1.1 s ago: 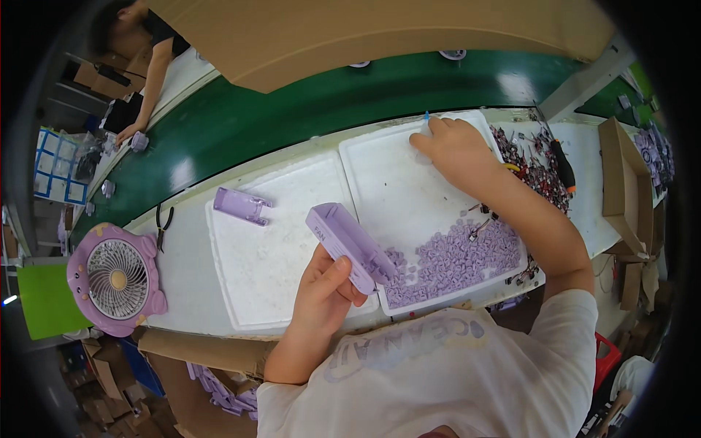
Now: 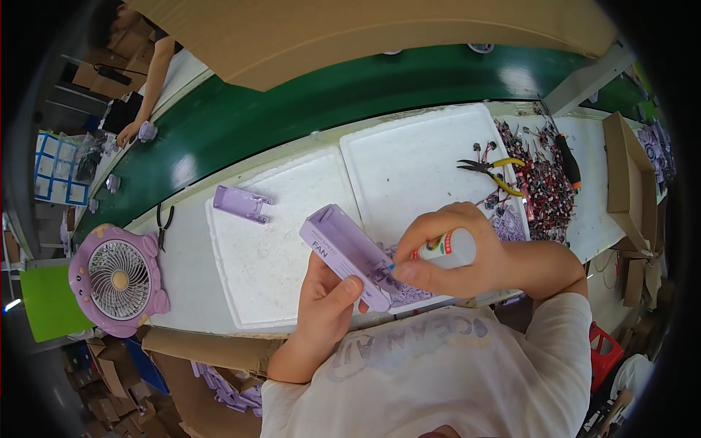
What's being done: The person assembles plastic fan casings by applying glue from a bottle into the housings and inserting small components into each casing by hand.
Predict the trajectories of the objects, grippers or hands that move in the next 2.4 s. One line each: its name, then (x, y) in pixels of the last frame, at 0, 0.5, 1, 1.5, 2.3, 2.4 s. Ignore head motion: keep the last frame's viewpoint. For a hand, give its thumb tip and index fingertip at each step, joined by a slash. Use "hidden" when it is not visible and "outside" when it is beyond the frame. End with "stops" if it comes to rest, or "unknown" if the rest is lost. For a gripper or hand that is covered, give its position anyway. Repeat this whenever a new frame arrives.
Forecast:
purple plastic fan casing: (346, 255) (343, 264) (349, 271) (369, 273) (379, 273) (380, 273)
glue bottle with blue tip: (440, 251) (434, 134) (425, 140) stops
small wired switch component: (476, 149) (476, 149) (476, 149) (450, 176) (377, 247) (378, 247)
left hand: (350, 275)/(352, 237) (359, 289)/(343, 245) (330, 316)/(334, 253) (310, 260)/(350, 264) (361, 277)/(379, 242) (362, 278)/(380, 243)
right hand: (401, 279)/(401, 265) (432, 133)/(423, 122) (491, 147)/(483, 140) (491, 154)/(489, 151) (395, 246)/(387, 243) (394, 246)/(387, 243)

